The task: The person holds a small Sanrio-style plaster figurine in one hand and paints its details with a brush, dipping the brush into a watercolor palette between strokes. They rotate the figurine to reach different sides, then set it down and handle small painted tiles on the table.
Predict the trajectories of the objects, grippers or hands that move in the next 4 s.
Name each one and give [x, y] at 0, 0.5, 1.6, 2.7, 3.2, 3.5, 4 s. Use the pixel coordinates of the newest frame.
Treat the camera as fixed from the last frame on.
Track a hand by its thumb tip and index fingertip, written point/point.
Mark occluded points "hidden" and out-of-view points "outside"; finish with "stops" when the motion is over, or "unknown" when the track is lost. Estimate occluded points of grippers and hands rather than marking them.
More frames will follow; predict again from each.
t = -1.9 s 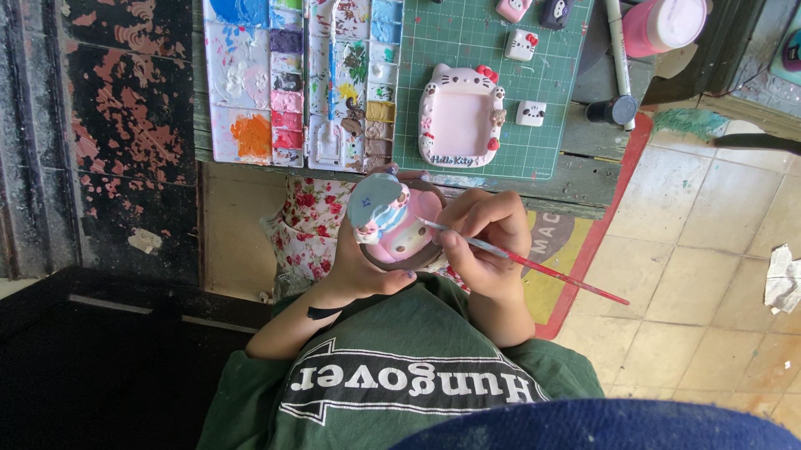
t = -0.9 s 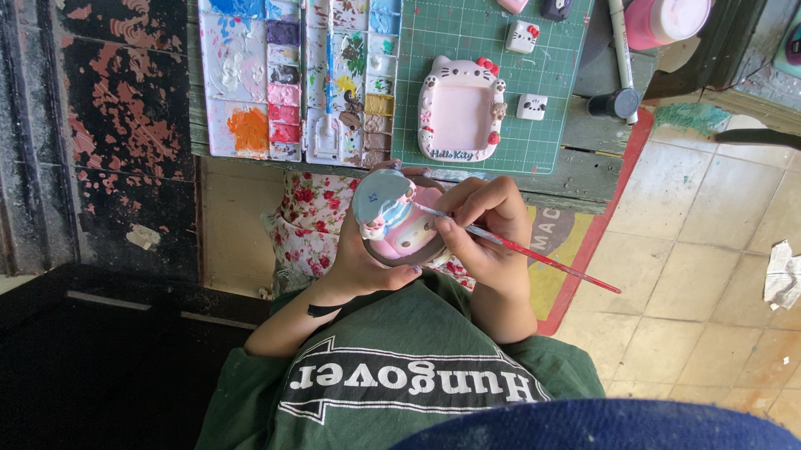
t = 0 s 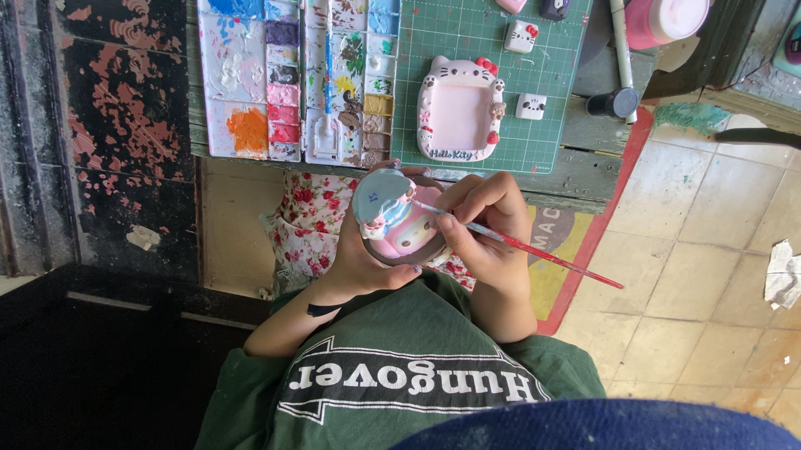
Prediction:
left hand: [416, 267]/[393, 162] [417, 267]/[392, 162] [416, 266]/[394, 162] [394, 272]/[417, 192] [397, 272]/[413, 190] [395, 274]/[403, 194] [392, 275]/[391, 200]

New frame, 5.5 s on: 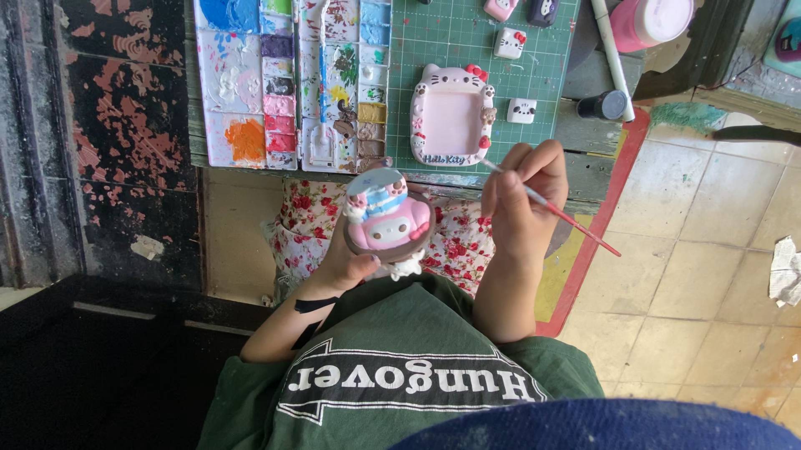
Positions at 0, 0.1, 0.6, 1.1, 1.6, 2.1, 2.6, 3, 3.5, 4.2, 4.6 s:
pink and blue plaster figurine: [388, 221] [374, 207] [336, 84] [384, 96] [408, 165] [417, 189] [419, 196] stops
red-handled paintbrush: [549, 206] [568, 200] [552, 192] [580, 170] [561, 180] [538, 212] [540, 219] [540, 219] [540, 223] [547, 223] [560, 214]
left hand: [375, 258]/[382, 186] [355, 234]/[375, 172] [324, 77]/[334, 51] [368, 94]/[382, 47] [410, 198]/[385, 120] [419, 224]/[391, 149] [426, 235]/[388, 155] [429, 236]/[389, 156] [425, 236]/[386, 157] stops
right hand: [505, 174]/[523, 177] [528, 162]/[543, 166] [504, 156]/[512, 153] [549, 157]/[539, 159] [514, 169]/[522, 163] [487, 193]/[506, 191] [486, 194]/[505, 195] [489, 195]/[507, 195] [489, 196]/[506, 197] [495, 194]/[511, 195] [523, 190]/[532, 188]

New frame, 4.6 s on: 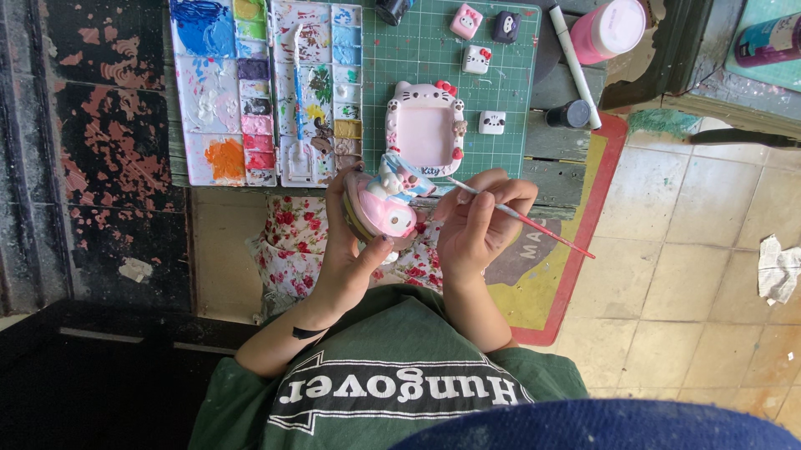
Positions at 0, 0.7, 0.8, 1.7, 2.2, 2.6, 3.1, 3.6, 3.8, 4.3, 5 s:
pink and blue plaster figurine: [382, 205] [383, 206] [383, 205] [386, 207] [385, 207] [385, 207] [332, 106] [372, 32] [385, 39] [362, 40] outside
red-handled paintbrush: [521, 216] [509, 221] [510, 221] [508, 230] [508, 230] [516, 233] [566, 217] [555, 205] stops
left hand: [390, 240]/[350, 166] [390, 243]/[354, 169] [391, 244]/[355, 168] [394, 245]/[353, 169] [394, 244]/[353, 168] [393, 242]/[352, 168] [344, 139]/[323, 73] [384, 60]/[353, 15] [403, 50]/[375, 25] [396, 26]/[340, 56] [414, 5]/outside
right hand: [484, 194]/[494, 193] [458, 201]/[474, 202] [457, 202]/[474, 201] [450, 202]/[468, 204] [451, 202]/[469, 203] [469, 206]/[486, 207] [531, 179]/[540, 185] [522, 158]/[534, 163] [520, 158]/[530, 155] stops

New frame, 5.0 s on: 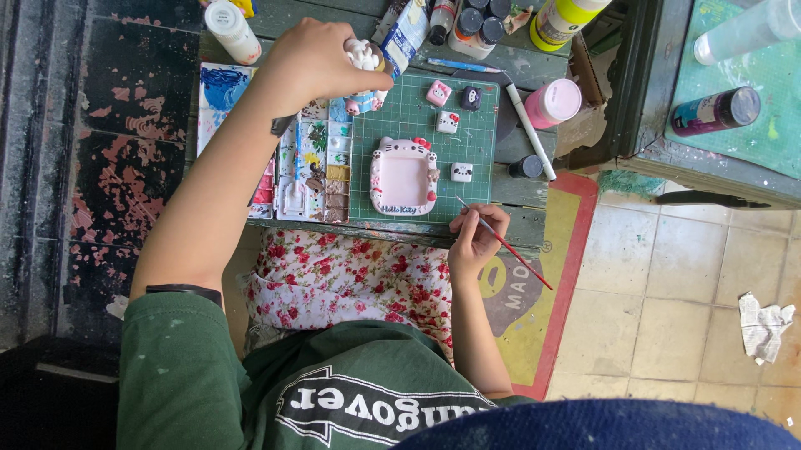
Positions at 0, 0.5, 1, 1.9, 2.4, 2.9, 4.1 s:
pink and blue plaster figurine: [365, 75] [312, 170] [318, 225] [336, 241] stops
red-handled paintbrush: [504, 244] [501, 241] [480, 248] [464, 263] [464, 261] [469, 264] [471, 272]
left hand: [389, 88]/[346, 49] [306, 169]/[323, 138] [314, 250]/[316, 188] [334, 272]/[333, 205] [333, 272]/[331, 205] [336, 270]/[331, 203] [341, 278]/[329, 208]
right hand: [474, 203]/[481, 201] [474, 200]/[481, 202] [455, 230]/[456, 231] [423, 254]/[431, 249] stops

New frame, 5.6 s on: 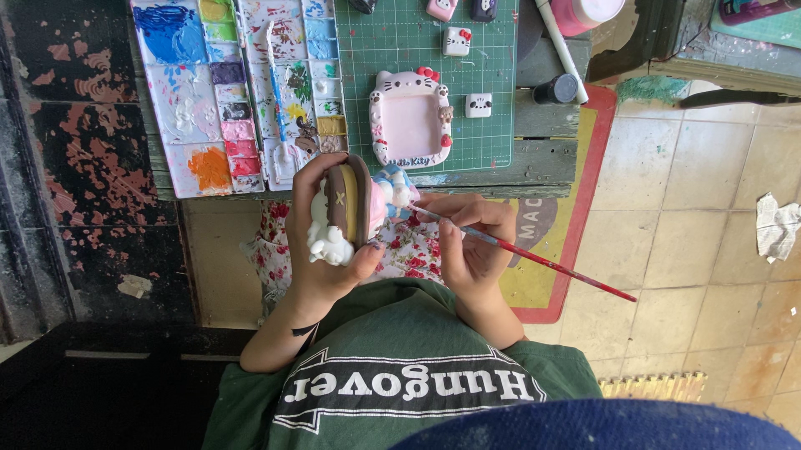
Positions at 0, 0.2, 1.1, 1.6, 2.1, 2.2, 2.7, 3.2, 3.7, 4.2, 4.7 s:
red-handled paintbrush: [523, 252] [521, 256] [523, 253] [523, 256] [519, 267] [516, 270] [510, 272] [501, 277] [505, 269] [490, 280] [503, 269]
right hand: [447, 217]/[464, 216] [447, 219]/[462, 217] [452, 219]/[468, 218] [454, 223]/[469, 221] [445, 227]/[464, 225] [444, 228]/[463, 225] [441, 228]/[460, 227] [435, 224]/[454, 225] [436, 220]/[454, 219] [427, 222]/[438, 228] [437, 220]/[455, 218]

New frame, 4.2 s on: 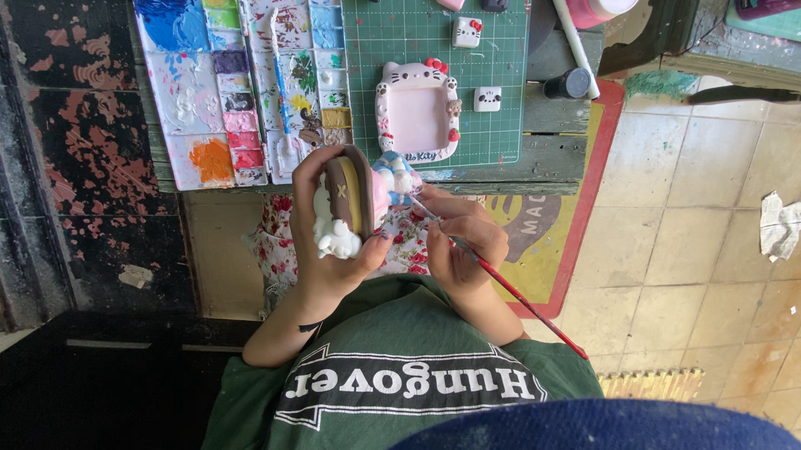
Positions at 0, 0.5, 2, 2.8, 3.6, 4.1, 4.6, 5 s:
pink and blue plaster figurine: [364, 196] [364, 196] [360, 216] [357, 212] [360, 183] [366, 185] [371, 189] [371, 190]
red-handled paintbrush: [498, 278] [512, 267] [530, 233] [532, 217] [521, 234] [521, 231] [507, 247] [514, 241]
left hand: [387, 236]/[335, 156] [385, 234]/[335, 155] [375, 250]/[335, 167] [369, 247]/[333, 157] [352, 220]/[343, 137] [377, 231]/[340, 144] [388, 239]/[337, 153] [389, 239]/[338, 154]
right hand: [434, 217]/[445, 223] [443, 215]/[463, 214] [451, 214]/[466, 210] [464, 203]/[476, 198] [453, 201]/[472, 198] [458, 199]/[473, 194] [444, 200]/[462, 198] [454, 197]/[468, 194]

